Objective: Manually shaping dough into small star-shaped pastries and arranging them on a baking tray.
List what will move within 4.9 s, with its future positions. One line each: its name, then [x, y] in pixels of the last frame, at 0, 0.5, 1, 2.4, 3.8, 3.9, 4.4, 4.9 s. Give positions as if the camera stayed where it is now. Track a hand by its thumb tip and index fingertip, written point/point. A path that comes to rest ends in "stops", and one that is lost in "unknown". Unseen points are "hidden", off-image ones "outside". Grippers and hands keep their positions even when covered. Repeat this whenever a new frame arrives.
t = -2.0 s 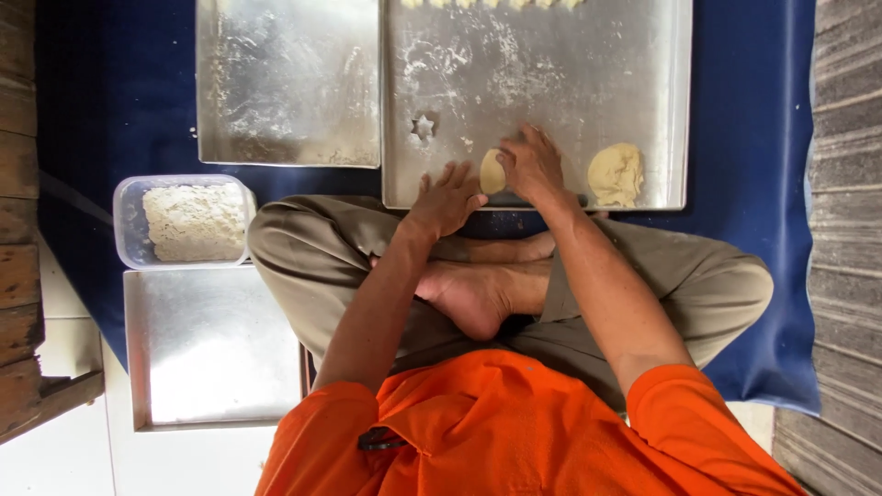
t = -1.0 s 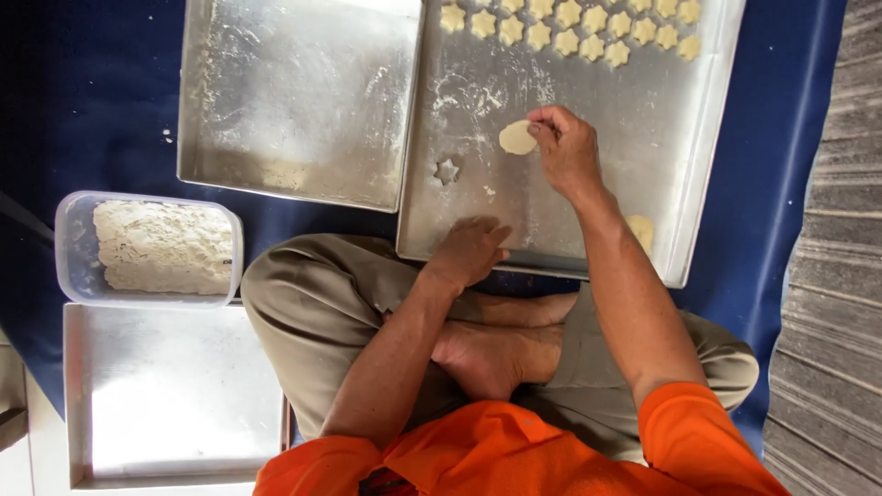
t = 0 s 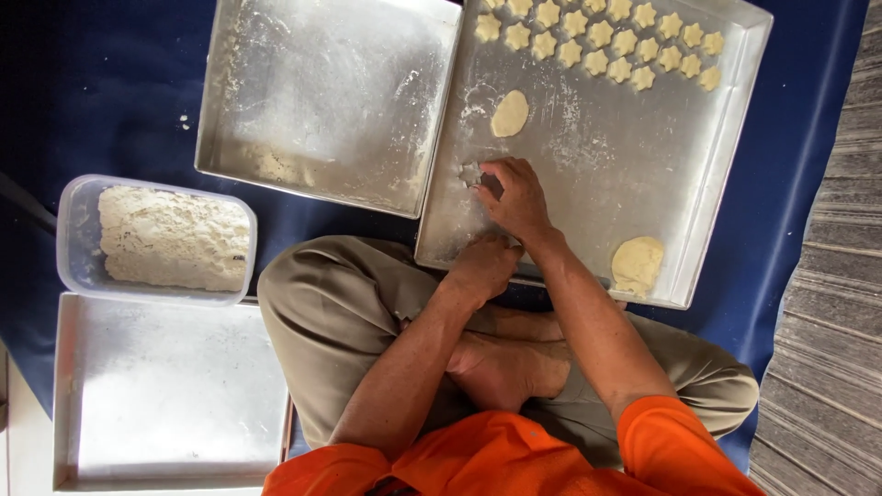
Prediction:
small flattened piece of dough: [510, 113] [510, 113] [510, 113] [499, 136] [508, 165] [515, 190] [531, 256] [531, 261]
metal star cookie cutter: [471, 174] [511, 116] [508, 118] [495, 137] [505, 160] [512, 183] [525, 242] [522, 247]
left hand: [511, 267]/[514, 256] [517, 268]/[514, 255] [492, 162]/[494, 148] [482, 126]/[481, 110] [499, 157]/[481, 152] [503, 181]/[488, 175] [506, 235]/[511, 224] [515, 244]/[518, 233]
right hand: [478, 186]/[484, 165] [514, 131]/[523, 115] [529, 118]/[535, 117] [512, 127]/[522, 120] [527, 157]/[519, 158] [533, 186]/[528, 180] [546, 255]/[543, 240] [541, 252]/[539, 236]

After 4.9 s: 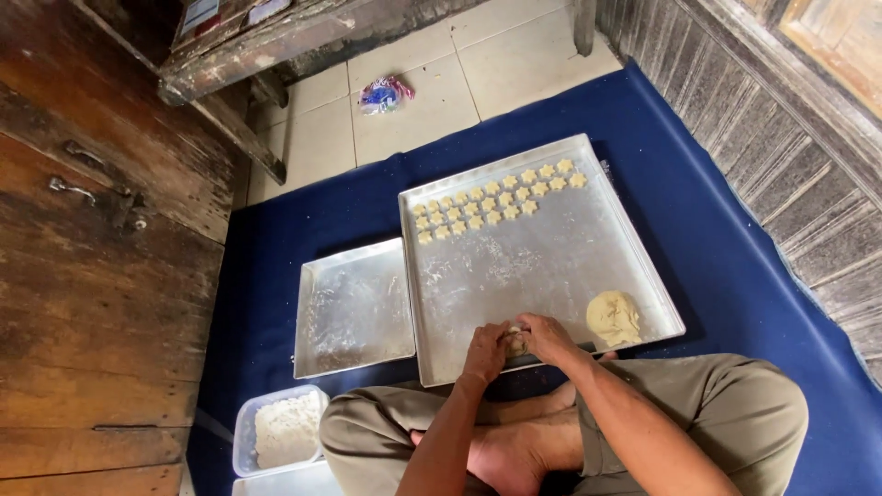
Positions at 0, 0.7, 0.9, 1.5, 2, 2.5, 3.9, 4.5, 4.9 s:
small flattened piece of dough: [514, 339] [509, 341] [511, 343] [489, 351] [491, 351] [491, 348] [502, 342] [497, 352] [492, 353]
metal star cookie cutter: [515, 339] [509, 341] [511, 343] [493, 347] [497, 342] [500, 334] [512, 327] [515, 326] [503, 331]
left hand: [509, 339]/[511, 332] [500, 339]/[500, 332] [502, 341]/[501, 335] [479, 352]/[482, 346] [476, 356]/[484, 350] [482, 353]/[488, 347] [500, 351]/[497, 342] [488, 355]/[486, 350] [491, 343]/[485, 341]
right hand: [523, 332]/[519, 323] [514, 329]/[510, 326] [517, 333]/[514, 331] [524, 332]/[518, 330] [507, 346]/[504, 329] [510, 337]/[507, 327] [517, 333]/[509, 320] [518, 340]/[518, 321] [511, 337]/[502, 323]

